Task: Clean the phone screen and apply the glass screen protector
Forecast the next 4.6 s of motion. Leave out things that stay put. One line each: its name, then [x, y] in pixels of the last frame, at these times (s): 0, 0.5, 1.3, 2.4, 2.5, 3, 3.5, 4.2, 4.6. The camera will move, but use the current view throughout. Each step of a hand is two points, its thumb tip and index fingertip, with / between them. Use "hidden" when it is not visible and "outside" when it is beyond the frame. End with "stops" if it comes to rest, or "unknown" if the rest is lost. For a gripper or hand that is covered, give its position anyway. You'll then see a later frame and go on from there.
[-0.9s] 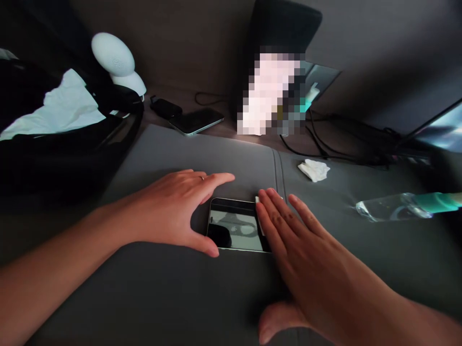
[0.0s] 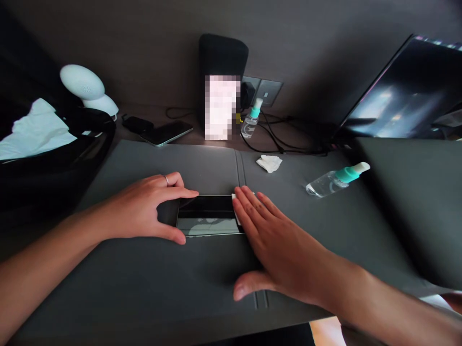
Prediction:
folded white cleaning wipe: [238, 207] [192, 228] [230, 207] [239, 213] [247, 212] [237, 211] [208, 214] [250, 208] [261, 208]
right hand: [233, 301]/[232, 200] [193, 268]/[183, 227] [232, 212]/[220, 211] [241, 223]/[235, 223] [250, 219]/[244, 222] [245, 217]/[239, 223] [212, 223]/[205, 223] [258, 214]/[249, 221] [266, 212]/[259, 221]

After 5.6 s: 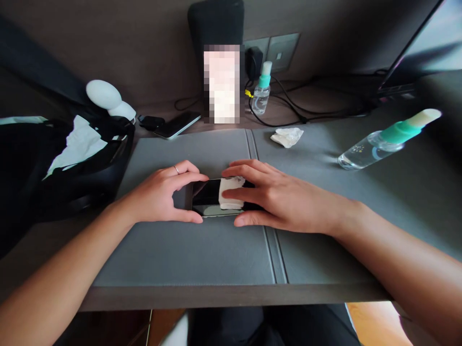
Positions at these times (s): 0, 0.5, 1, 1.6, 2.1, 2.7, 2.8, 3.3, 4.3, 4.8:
folded white cleaning wipe: [231, 193] [227, 190] [241, 190] [272, 159] stops
glass screen protector: [224, 198] [224, 198] [224, 198] [224, 198] [224, 198] [224, 198] [224, 198] [232, 194] [220, 158] [220, 158]
left hand: [202, 215]/[207, 180] [202, 222]/[207, 178] [200, 215]/[205, 180] [200, 216]/[205, 179] [198, 215]/[199, 182] [194, 210]/[198, 180] [194, 210]/[199, 181] [200, 212]/[200, 183] [187, 174]/[191, 176] [178, 156]/[181, 140]
right hand: [238, 222]/[225, 199] [239, 234]/[222, 196] [250, 203]/[243, 198] [266, 162]/[260, 154] [222, 185]/[217, 177] [175, 242]/[193, 185] [176, 243]/[192, 184] [174, 238]/[191, 182] [272, 156]/[268, 160] [274, 148]/[275, 152]

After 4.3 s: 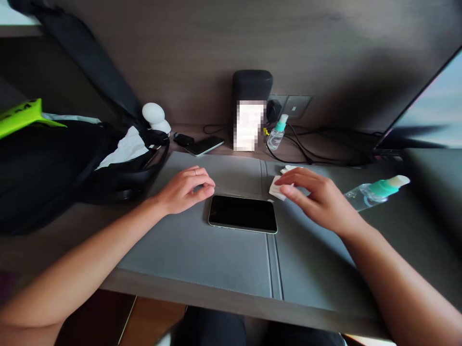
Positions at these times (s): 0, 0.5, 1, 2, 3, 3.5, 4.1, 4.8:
folded white cleaning wipe: [279, 188] [279, 188] [279, 191] [211, 206] [239, 206] [247, 216] [248, 213] [245, 210]
left hand: [216, 190]/[213, 192] [207, 174]/[210, 161] [211, 192]/[215, 190] [204, 185]/[217, 187] [214, 236]/[222, 195] [217, 235]/[223, 198] [217, 236]/[222, 198] [217, 227]/[222, 195]
right hand: [282, 190]/[277, 191] [283, 183]/[283, 185] [281, 193]/[277, 196] [211, 223]/[206, 228] [242, 221]/[235, 219] [246, 215]/[239, 216] [244, 229]/[243, 219] [244, 223]/[238, 211]

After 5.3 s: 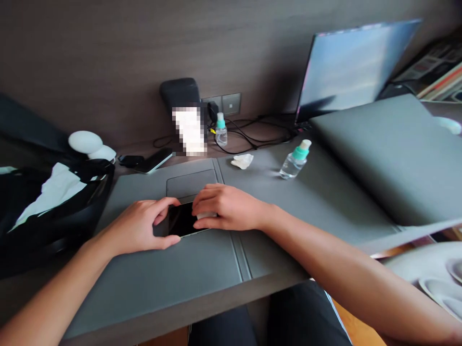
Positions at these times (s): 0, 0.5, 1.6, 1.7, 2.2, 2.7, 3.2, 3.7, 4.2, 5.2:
folded white cleaning wipe: [203, 213] [204, 216] [170, 214] [178, 215] [222, 216] [166, 235] [221, 215] [210, 201] [159, 218] [230, 177]
left hand: [173, 233]/[175, 207] [174, 233]/[175, 207] [176, 236]/[175, 203] [177, 236]/[177, 202] [168, 213]/[173, 208] [162, 202]/[168, 205] [173, 217]/[176, 208] [143, 189]/[168, 198] [140, 189]/[165, 194] [160, 193]/[164, 182]
right hand: [195, 227]/[192, 218] [199, 223]/[204, 223] [181, 219]/[176, 218] [190, 217]/[183, 217] [227, 225]/[215, 224] [176, 236]/[176, 238] [230, 222]/[220, 221] [214, 202]/[208, 205] [167, 216]/[170, 223] [226, 180]/[231, 173]

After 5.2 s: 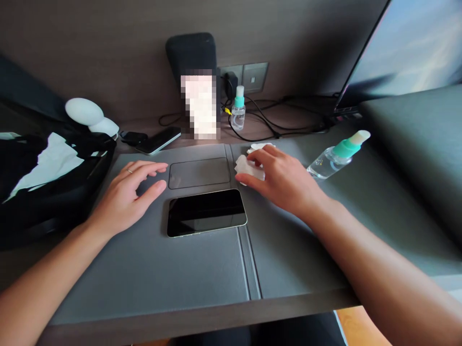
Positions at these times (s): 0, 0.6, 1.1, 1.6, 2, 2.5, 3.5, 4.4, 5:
folded white cleaning wipe: [248, 169] [216, 195] [227, 180] [241, 166] hidden hidden [273, 168] stops
glass screen protector: [199, 173] [199, 173] [199, 173] [199, 173] [199, 173] [209, 156] [198, 201] [207, 207] [206, 207]
left hand: [162, 180]/[167, 167] [165, 183]/[170, 174] [163, 183]/[171, 173] [160, 179]/[169, 168] [167, 185]/[165, 160] [137, 180]/[155, 145] [117, 217]/[173, 167] [187, 236]/[186, 192] [184, 235]/[185, 193]
right hand: [242, 172]/[249, 164] [230, 197]/[219, 205] [239, 192]/[226, 198] [251, 169]/[240, 169] [226, 169]/[231, 148] [231, 154]/[236, 131] [231, 191]/[228, 192] [220, 223]/[204, 199] [218, 221]/[203, 199]

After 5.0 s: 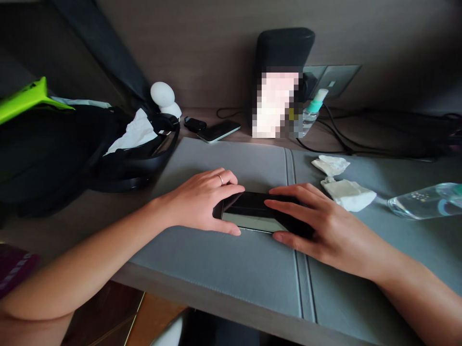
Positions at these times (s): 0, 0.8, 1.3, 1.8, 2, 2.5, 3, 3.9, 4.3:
left hand: [238, 232]/[243, 192] [239, 226]/[244, 192] [238, 227]/[244, 194] [239, 228]/[242, 195] [238, 230]/[243, 194] [237, 226]/[246, 195] [235, 225]/[247, 193] [233, 224]/[241, 195] [232, 224]/[239, 196]
right hand: [277, 231]/[264, 204] [277, 237]/[264, 206] [299, 209]/[286, 196] [299, 212]/[283, 198] [298, 213]/[284, 199] [290, 236]/[282, 195] [289, 233]/[281, 195] [291, 244]/[284, 198] [294, 276]/[276, 216]

